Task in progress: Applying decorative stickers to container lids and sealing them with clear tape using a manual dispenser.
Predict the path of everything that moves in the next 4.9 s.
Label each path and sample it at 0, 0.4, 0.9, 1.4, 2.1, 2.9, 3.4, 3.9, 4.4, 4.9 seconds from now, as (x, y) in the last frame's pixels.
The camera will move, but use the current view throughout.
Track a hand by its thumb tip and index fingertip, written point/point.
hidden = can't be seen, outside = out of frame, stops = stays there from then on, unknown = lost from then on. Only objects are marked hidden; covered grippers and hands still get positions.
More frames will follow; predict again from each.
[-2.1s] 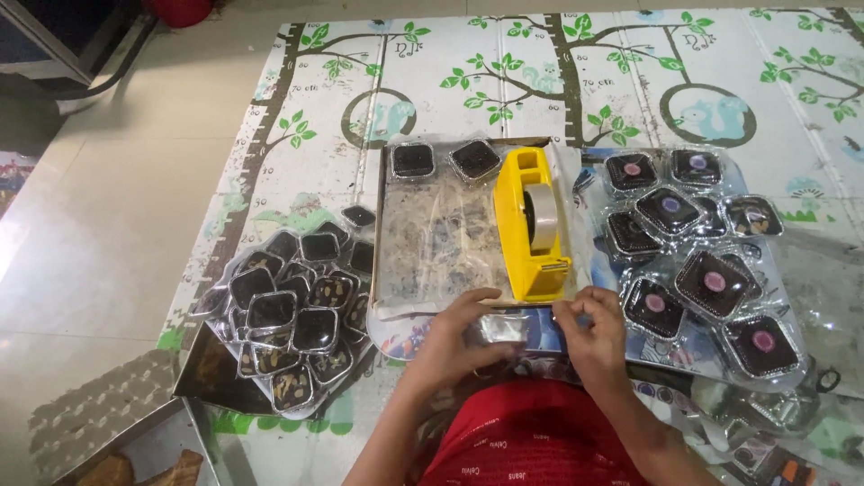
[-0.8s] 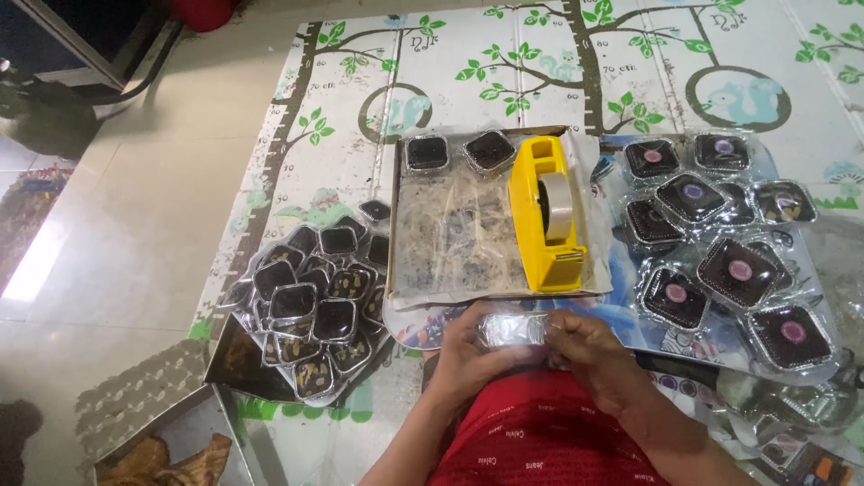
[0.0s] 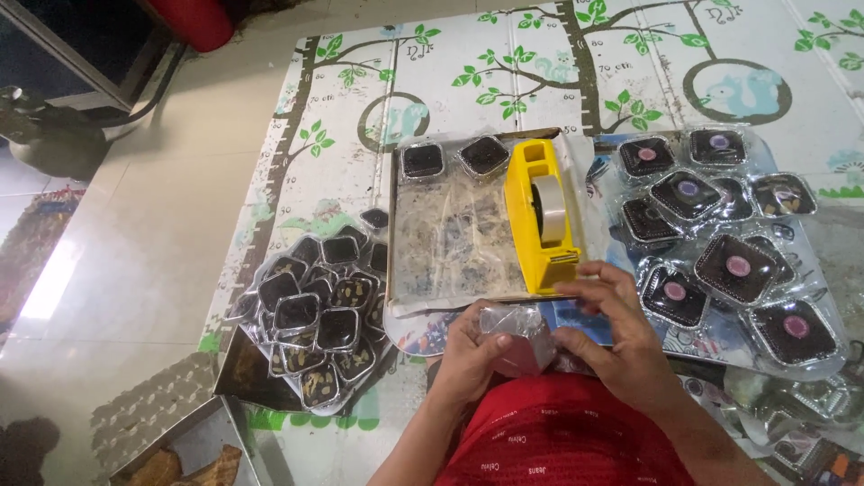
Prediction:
square foil cake container with clear lid: (516, 336) (523, 348) (524, 351) (509, 331) (512, 330) (503, 319) (503, 319) (512, 321) (508, 315) (501, 310)
left hand: (508, 342)/(506, 314) (515, 352)/(515, 321) (522, 357)/(520, 323) (494, 325)/(496, 302) (497, 324)/(499, 302) (482, 311)/(494, 285) (478, 304)/(484, 305) (516, 347)/(492, 271) (493, 329)/(482, 282) (483, 318)/(467, 298)
right hand: (557, 336)/(557, 294) (543, 331)/(541, 333) (534, 336)/(519, 299) (576, 323)/(542, 296) (559, 368)/(531, 310) (555, 397)/(515, 324) (551, 388)/(514, 316) (537, 344)/(541, 305) (542, 343)/(536, 307) (538, 342)/(547, 285)

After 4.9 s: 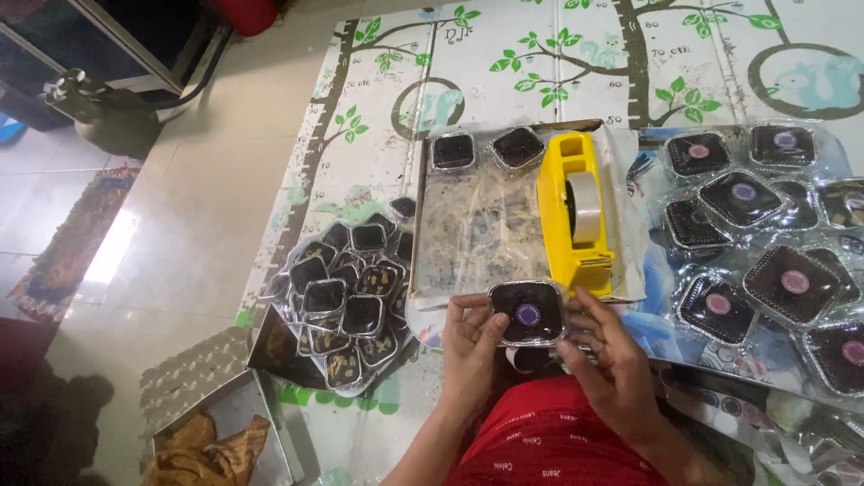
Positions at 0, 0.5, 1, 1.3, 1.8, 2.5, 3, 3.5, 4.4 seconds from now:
square foil cake container with clear lid: (527, 313) (522, 312) (519, 320) (522, 328) (522, 329) (478, 264) (482, 256) (489, 253) (489, 253)
square foil cake container with clear lid: (452, 150) (452, 150) (452, 150) (452, 150) (452, 150) (452, 150) (452, 150) (452, 150) (441, 167)
left hand: (505, 322)/(489, 301) (501, 318)/(491, 292) (495, 311)/(503, 299) (493, 306)/(514, 304) (496, 309)/(508, 306) (459, 253)/(455, 240) (471, 238)/(470, 230) (429, 181)/(432, 181) (418, 179)/(421, 182)
right hand: (562, 351)/(576, 291) (575, 342)/(569, 295) (545, 349)/(540, 304) (540, 341)/(538, 302) (541, 337)/(536, 307) (568, 335)/(569, 307) (557, 363)/(544, 353) (547, 370)/(536, 364) (554, 383)/(544, 371)

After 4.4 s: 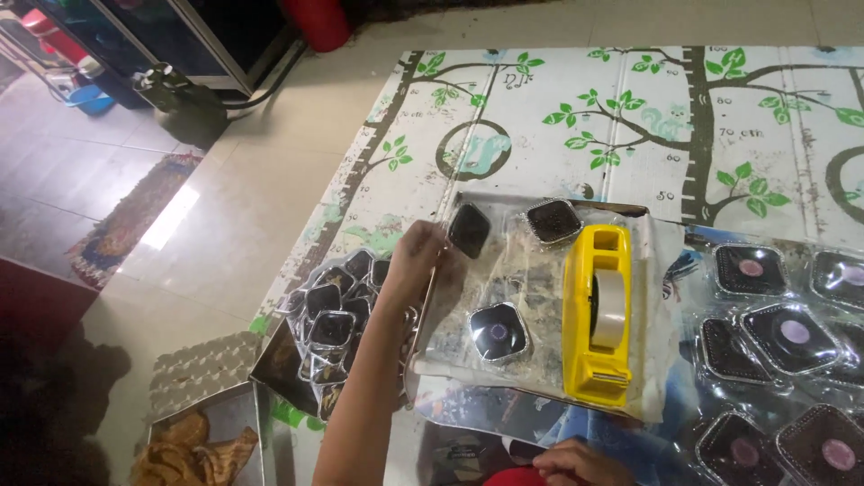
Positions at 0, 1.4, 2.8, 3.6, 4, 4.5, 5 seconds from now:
square foil cake container with clear lid: (467, 229) (555, 403) (481, 278) stops
strip of round stickers: hidden hidden hidden outside outside (519, 471) (502, 462)
left hand: (441, 237)/(444, 240) (513, 383)/(510, 380) (473, 298)/(468, 273) outside outside/(534, 480) (492, 443)/(501, 444) (485, 436)/(487, 442)
right hand: (549, 480)/(540, 464) (642, 469)/(655, 410) (572, 476)/(552, 449) (655, 484)/(630, 445) outside/(547, 459) (513, 477)/(501, 457) (496, 473)/(481, 457)

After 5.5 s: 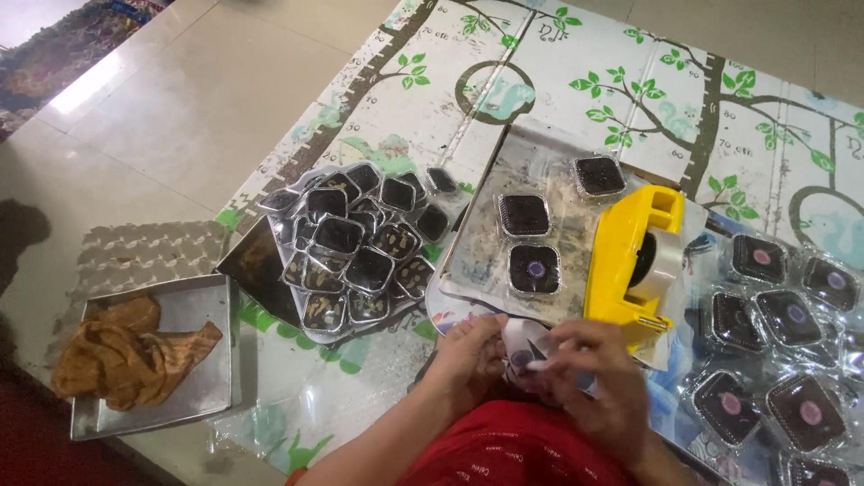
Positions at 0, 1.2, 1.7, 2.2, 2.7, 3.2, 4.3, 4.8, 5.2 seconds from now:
square foil cake container with clear lid: (524, 215) (524, 215) (530, 227) (638, 167) (738, 234) (701, 252) (698, 238) (704, 236) (711, 235)
square foil cake container with clear lid: (598, 175) (598, 175) (598, 175) (598, 175) (598, 175) (598, 175) (598, 175) (593, 186) (576, 175)
strip of round stickers: (524, 351) (532, 360) (509, 381) (535, 374) (543, 363) (551, 352) (519, 328) (539, 323) (539, 311)
left hand: (502, 319)/(497, 327) (500, 336)/(496, 342) (470, 351)/(477, 354) (514, 355)/(516, 346) (521, 354)/(529, 334) (531, 340)/(536, 327) (500, 299)/(502, 286) (516, 315)/(524, 300) (509, 297)/(516, 282)
right hand: (544, 377)/(550, 365) (523, 216)/(531, 209) (503, 243)/(512, 207) (594, 179)/(612, 143) (718, 222)/(738, 211) (698, 230)/(720, 225) (695, 219)/(737, 207) (587, 184)/(621, 162) (581, 188)/(587, 166)

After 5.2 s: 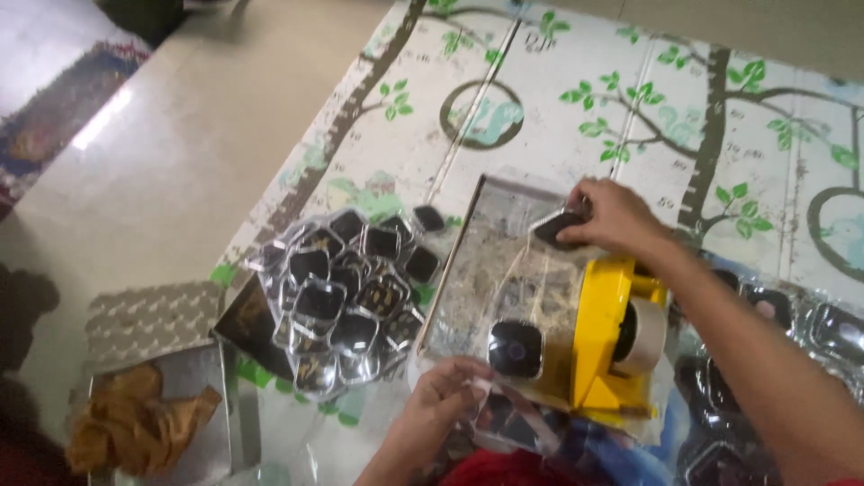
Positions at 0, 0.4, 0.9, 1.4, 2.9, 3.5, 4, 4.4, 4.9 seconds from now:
square foil cake container with clear lid: (559, 227) (499, 341) (448, 373) (475, 405) (492, 427) (499, 431) (503, 462) outside outside
strip of round stickers: (513, 412) (518, 410) (500, 445) (516, 483) (510, 485) outside (527, 484) outside outside
left hand: (480, 395)/(487, 375) (476, 392)/(480, 357) (430, 399)/(451, 389) (453, 427)/(492, 421) (474, 452)/(484, 411) (489, 463)/(489, 422) outside/(481, 424) (536, 434)/(549, 426) (626, 430)/(622, 387)
right hand: (566, 243)/(573, 214) (502, 345)/(494, 302) (495, 479)/(507, 471) (515, 482)/(514, 454) outside (507, 451)/(511, 446) outside/(536, 449) outside outside

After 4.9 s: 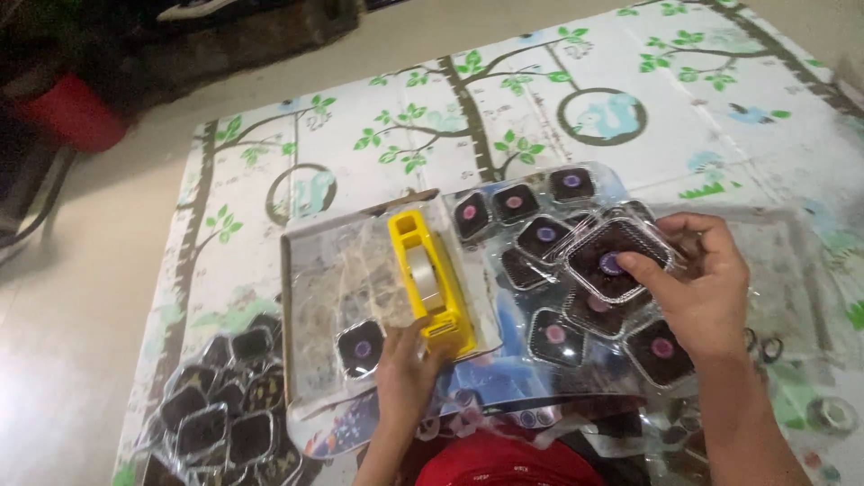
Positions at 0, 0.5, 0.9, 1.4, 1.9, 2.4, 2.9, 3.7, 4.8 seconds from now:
square foil cake container with clear lid: (362, 348) (362, 348) (362, 348) (362, 348) (346, 346) (320, 394) (309, 407) (307, 341) (318, 371)
square foil cake container with clear lid: (617, 261) (517, 257) (492, 277) (465, 290) stops
left hand: (448, 347)/(427, 318) (427, 352)/(418, 327) (412, 371)/(397, 342) (333, 419)/(307, 396) (337, 418)/(314, 386) (319, 431)/(318, 393) (299, 431)/(325, 420) (301, 365)/(305, 364) (306, 379)/(319, 352)
right hand: (628, 262)/(665, 224) (509, 252)/(522, 211) (474, 260)/(503, 226) (341, 346)/(330, 302) (346, 364)/(344, 322) (315, 431)/(292, 377) (343, 381)/(325, 380) (340, 335)/(354, 317) (353, 373)/(350, 370)

